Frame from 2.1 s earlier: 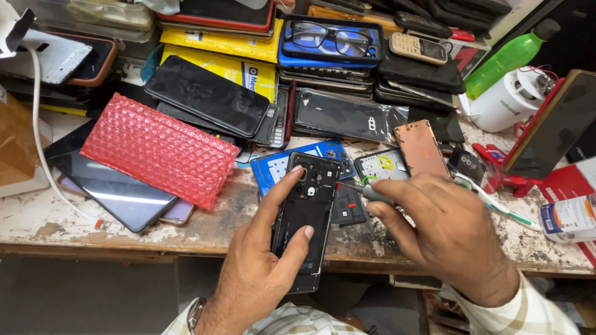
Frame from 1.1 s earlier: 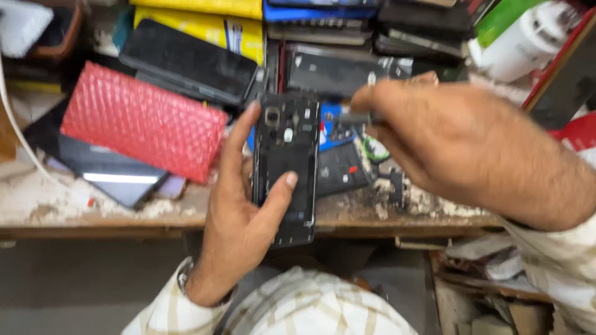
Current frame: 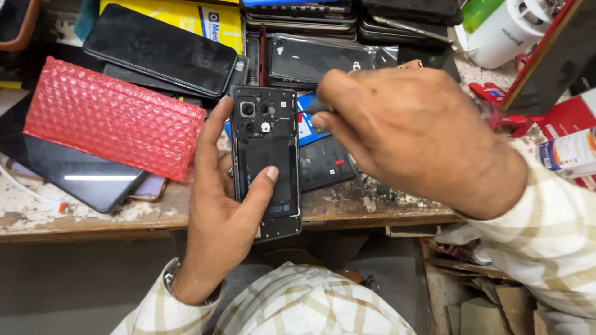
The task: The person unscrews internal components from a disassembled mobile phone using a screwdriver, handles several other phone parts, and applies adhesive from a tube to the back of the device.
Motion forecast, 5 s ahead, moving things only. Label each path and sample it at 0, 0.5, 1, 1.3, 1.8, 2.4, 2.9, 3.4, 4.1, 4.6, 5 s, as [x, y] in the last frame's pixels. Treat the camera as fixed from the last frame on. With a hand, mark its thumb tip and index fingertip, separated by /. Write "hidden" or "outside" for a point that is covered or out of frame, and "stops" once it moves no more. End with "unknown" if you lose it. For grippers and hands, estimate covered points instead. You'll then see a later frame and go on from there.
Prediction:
black phone with exposed internals: [266, 163] [197, 157] [197, 161] [199, 162] [199, 161] [188, 156] [186, 156] [187, 157] [197, 160] [213, 162] [231, 164]
silver precision screwdriver: [319, 106] [498, 103] [412, 181] [395, 173] [401, 168] [364, 143] [326, 138] [332, 113] [390, 112] [353, 122] [346, 125]
blue phone back panel: [305, 121] [305, 121] [305, 121] [305, 121] [305, 121] [305, 121] [254, 117] [253, 105] [254, 112] stops
left hand: [272, 172]/[223, 101] [209, 167]/[133, 105] [205, 175]/[130, 119] [207, 176]/[132, 120] [207, 176]/[134, 124] [192, 166]/[115, 113] [190, 164]/[114, 111] [192, 166]/[114, 111] [203, 168]/[128, 110] [221, 171]/[161, 112] [239, 170]/[197, 118]
right hand: [316, 123]/[331, 96] [516, 94]/[508, 103] [390, 184]/[391, 166] [371, 174]/[369, 158] [380, 171]/[375, 161] [339, 157]/[336, 127] [320, 138]/[306, 113] [317, 121]/[308, 105] [384, 84]/[372, 118] [343, 129]/[357, 103] [336, 133]/[350, 110]

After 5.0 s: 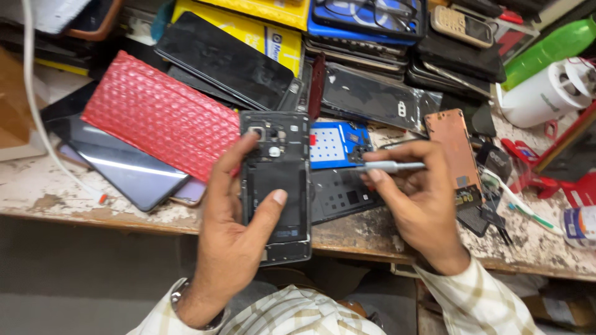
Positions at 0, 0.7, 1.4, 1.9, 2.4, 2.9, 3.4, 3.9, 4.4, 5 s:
black phone with exposed internals: [276, 188] [329, 206] [333, 212] stops
silver precision screwdriver: [386, 167] [421, 181] [420, 180] [420, 181] [420, 182] [418, 182] [419, 182] [418, 184] [400, 176] [401, 176]
left hand: [281, 195]/[253, 138] [327, 218]/[337, 201] [331, 224]/[343, 208] [331, 223]/[342, 207] [332, 223]/[343, 207] stops
right hand: [375, 172]/[393, 153] [405, 189]/[443, 169] [403, 188]/[439, 169] [402, 190]/[438, 171] [400, 192]/[434, 174] [401, 192]/[436, 176] [403, 191]/[438, 176] [403, 194]/[435, 179] [411, 193]/[427, 172] [413, 200]/[430, 176]

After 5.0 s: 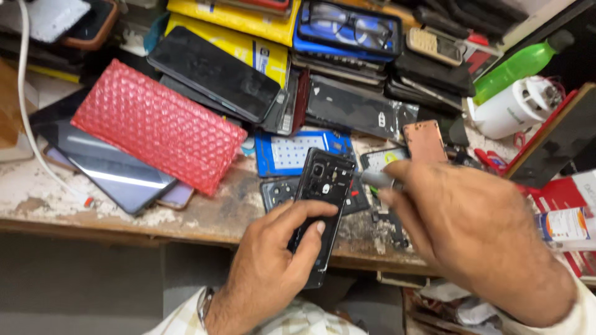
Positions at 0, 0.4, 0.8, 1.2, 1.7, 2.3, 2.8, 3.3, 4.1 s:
black phone with exposed internals: [319, 217] [313, 215] [310, 212] [319, 223] [211, 196] [217, 205] [217, 205] [216, 213] [273, 191]
silver precision screwdriver: [376, 178] [378, 170] [372, 166] [371, 176] [370, 184] [344, 153] [344, 139] [344, 139] hidden
black back cover with round camera: [279, 194] [279, 194] [279, 194] [279, 194] [279, 194] [279, 194] [310, 201] [351, 174] [334, 162]
left hand: [318, 225]/[329, 209] [314, 222]/[325, 206] [311, 221]/[324, 203] [319, 235]/[329, 217] [222, 213]/[218, 186] [222, 218]/[217, 191] [220, 215]/[218, 188] [219, 220]/[217, 194] [292, 201]/[292, 192]
right hand: [389, 202]/[403, 179] [391, 183]/[414, 172] [375, 181]/[399, 167] [350, 182]/[366, 164] [370, 191]/[379, 179] [353, 166]/[354, 155] [332, 225]/[324, 183] [360, 178]/[356, 169] [354, 170]/[350, 153]

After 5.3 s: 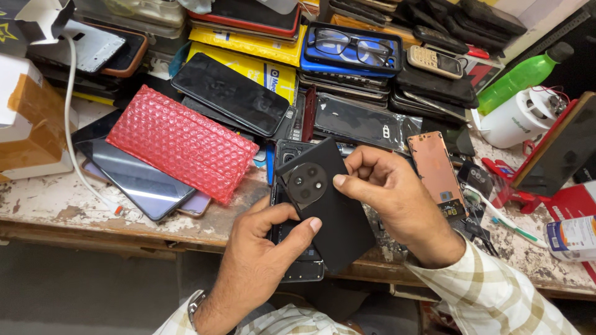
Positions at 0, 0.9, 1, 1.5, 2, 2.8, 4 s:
black phone with exposed internals: [294, 212] [295, 224] [295, 223] [298, 227] [296, 231] [299, 230] [305, 229]
black back cover with round camera: [326, 205] [328, 212] [328, 211] [332, 215] [334, 215] [338, 215] [340, 204]
left hand: [315, 226]/[312, 223] [310, 224]/[303, 232] [310, 223]/[303, 233] [313, 224]/[307, 237] [312, 218]/[308, 233] [314, 208]/[314, 224] [324, 210]/[326, 222]
right hand: [338, 180]/[339, 180] [349, 179]/[337, 166] [348, 183]/[336, 165] [348, 176]/[338, 162] [348, 188]/[335, 159] [367, 184]/[347, 165] [363, 189]/[350, 155]

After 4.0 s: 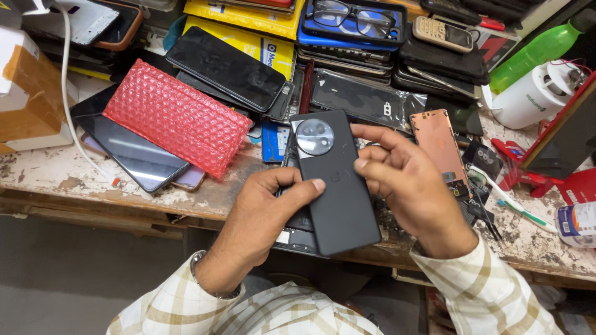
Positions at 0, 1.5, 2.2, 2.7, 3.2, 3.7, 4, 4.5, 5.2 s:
black phone with exposed internals: [298, 205] [301, 199] [302, 177] [283, 167] [265, 170] [253, 165] [250, 178] [244, 180] [216, 187]
black back cover with round camera: [335, 181] [348, 183] [353, 171] [390, 141] [428, 101] [397, 130] [334, 175] [315, 170] [309, 155]
left hand: [317, 186]/[320, 199] [315, 172]/[323, 194] [315, 178]/[320, 179] [284, 164]/[296, 151] [262, 167]/[273, 149] [253, 171]/[253, 140] [252, 182]/[221, 125] [249, 186]/[215, 124] [221, 195]/[191, 141]
right hand: [359, 166]/[348, 132] [372, 174]/[368, 129] [383, 174]/[383, 127] [405, 155]/[413, 111] [421, 134]/[429, 114] [407, 137]/[407, 111] [346, 157]/[334, 141] [348, 157]/[349, 137] outside

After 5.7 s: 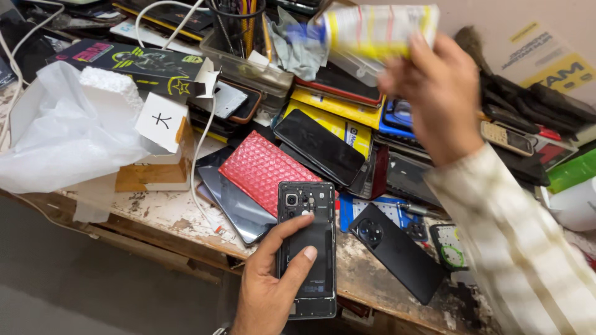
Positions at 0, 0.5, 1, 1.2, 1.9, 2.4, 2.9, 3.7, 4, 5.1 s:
black phone with exposed internals: [307, 249] [369, 290] [378, 304] [382, 307] [391, 307] [389, 310] [378, 305] [401, 313] stops
yellow and white adhesive tube: [374, 30] [452, 253] [459, 298] [463, 298] [483, 314] [487, 319] [579, 319] [568, 326] [539, 311] [533, 304]
small blue tube cap: [298, 33] [364, 281] [369, 294] [370, 299] [376, 316] [377, 319] [364, 312] outside stops
left hand: [313, 251]/[311, 219] [357, 281]/[368, 281] [377, 306]/[377, 308] [380, 307]/[377, 309] [397, 323]/[387, 318] [398, 323]/[390, 323] [389, 319]/[383, 318] outside outside outside
right hand: [415, 44]/[399, 48] [492, 243]/[475, 244] [478, 273]/[467, 287] [477, 276]/[460, 276] [461, 296]/[427, 297] [464, 299]/[431, 313] [575, 299]/[531, 294] [544, 298]/[494, 284] [503, 276]/[471, 266] [493, 265]/[471, 268]

